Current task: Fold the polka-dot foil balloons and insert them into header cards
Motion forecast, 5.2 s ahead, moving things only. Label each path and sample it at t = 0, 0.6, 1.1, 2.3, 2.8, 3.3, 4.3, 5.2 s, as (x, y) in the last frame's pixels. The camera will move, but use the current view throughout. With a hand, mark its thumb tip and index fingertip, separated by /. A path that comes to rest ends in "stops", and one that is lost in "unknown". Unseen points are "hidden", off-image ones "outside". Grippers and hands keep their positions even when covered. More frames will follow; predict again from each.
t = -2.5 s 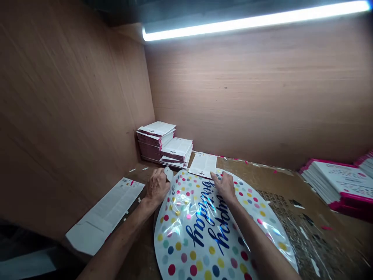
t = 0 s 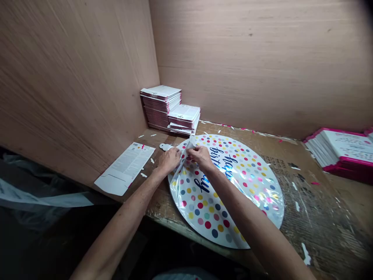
polka-dot foil birthday balloon: (227, 187) (240, 185) (250, 186) (239, 158) (241, 159) (261, 176) (196, 177) (199, 184)
left hand: (179, 152)/(180, 153) (228, 212)/(218, 187) (253, 207)/(249, 221) (214, 156)/(212, 143) (227, 160)/(218, 149) (228, 160)/(220, 147) (181, 185)/(173, 174) (189, 181)/(208, 180)
right hand: (186, 149)/(187, 153) (262, 171)/(268, 164) (264, 188)/(253, 174) (267, 165)/(265, 164) (249, 171)/(242, 166) unknown

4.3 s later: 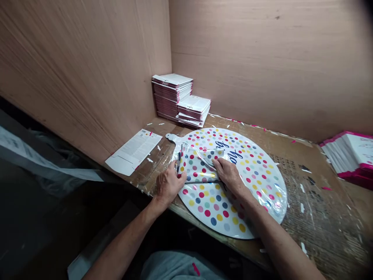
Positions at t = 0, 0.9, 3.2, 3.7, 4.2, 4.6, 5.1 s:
polka-dot foil birthday balloon: (199, 167) (202, 173) (229, 182) (234, 188) (242, 202) (220, 206) (208, 197)
white printed header card: (134, 151) (134, 151) (154, 146) (192, 174) (191, 177) (192, 165) (195, 156)
left hand: (184, 173)/(177, 162) (192, 169)/(211, 170) (174, 149)/(171, 151) (233, 175)/(221, 164) (198, 185)/(197, 168) (196, 181)/(194, 176) (197, 172)/(194, 175)
right hand: (212, 161)/(213, 169) (208, 194)/(199, 189) (234, 175)/(228, 171) (235, 178)/(237, 180) (235, 179)/(241, 187) (218, 187)/(214, 189) (205, 176)/(211, 178)

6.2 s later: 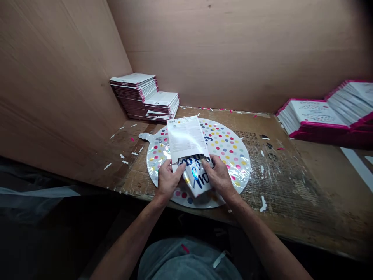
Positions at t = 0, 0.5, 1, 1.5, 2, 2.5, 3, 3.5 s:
polka-dot foil birthday balloon: (196, 174) (194, 186) hidden hidden hidden hidden hidden hidden
white printed header card: (187, 141) (177, 153) (192, 160) (193, 159) (210, 188) (212, 187) (211, 185) (211, 177)
left hand: (186, 162)/(180, 160) (156, 154)/(188, 148) (180, 155)/(199, 155) (181, 153)/(198, 154) (212, 185)/(214, 174) (212, 186)/(215, 175) (210, 195)/(211, 191) (206, 191)/(198, 189)
right hand: (203, 162)/(206, 157) (199, 196)/(188, 183) unknown

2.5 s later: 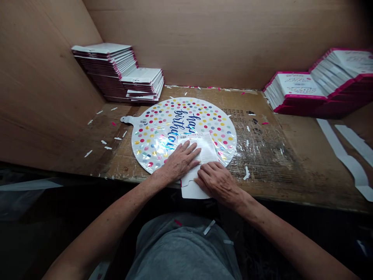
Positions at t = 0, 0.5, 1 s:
white printed header card: (198, 163) (197, 161) (196, 154)
left hand: (198, 163)/(202, 153) (196, 170)/(197, 167) (192, 167)/(185, 167)
right hand: (195, 176)/(200, 177) (209, 194)/(203, 186) (202, 178)/(204, 166)

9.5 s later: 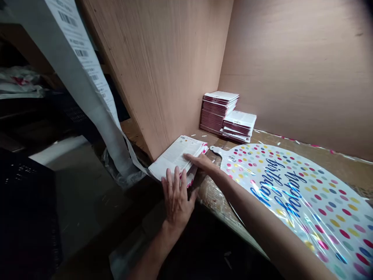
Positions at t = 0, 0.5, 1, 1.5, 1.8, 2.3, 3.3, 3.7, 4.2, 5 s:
polka-dot foil birthday balloon: (288, 194) (288, 194) (288, 194) (290, 197) (289, 199) (276, 190) (325, 206) (320, 208) (287, 203) (314, 171)
left hand: (193, 190)/(185, 172) (202, 169)/(204, 154) (227, 170)/(216, 166) (227, 171)/(221, 174) (226, 153)/(227, 152) (248, 173)/(243, 162) (303, 209)/(286, 207) (327, 190)/(292, 174) (321, 209)/(316, 188) (280, 166)/(274, 168)
right hand: (183, 155)/(188, 159) (226, 188)/(223, 197) (273, 189)/(266, 194) (221, 154)/(219, 153) (229, 154)/(231, 158) (292, 178)/(291, 184) (352, 241)/(350, 211) outside (360, 260)/(324, 220) (365, 185)/(360, 198)

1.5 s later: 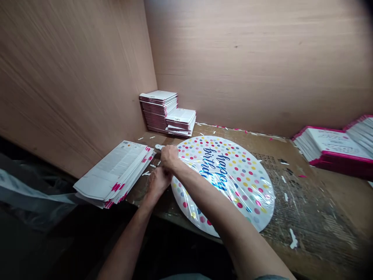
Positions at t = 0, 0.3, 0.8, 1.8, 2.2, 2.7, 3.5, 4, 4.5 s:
polka-dot foil birthday balloon: (220, 179) (220, 181) (213, 176) (235, 180) (232, 183) (222, 184) (235, 153) (232, 158) (230, 158)
left hand: (171, 172)/(168, 175) (168, 154)/(172, 153) (188, 169)/(185, 159) (217, 190)/(209, 191) (224, 171)/(210, 162) (236, 183)/(235, 167) (212, 155)/(210, 158) (213, 156)/(207, 148) (224, 161)/(219, 152)
right hand: (166, 156)/(165, 155) (173, 154)/(176, 158) (219, 163)/(219, 168) (245, 202)/(243, 180) (259, 214)/(277, 195) (257, 211)/(237, 191) (255, 157)/(257, 166) (261, 159)/(260, 161) (248, 173)/(240, 165)

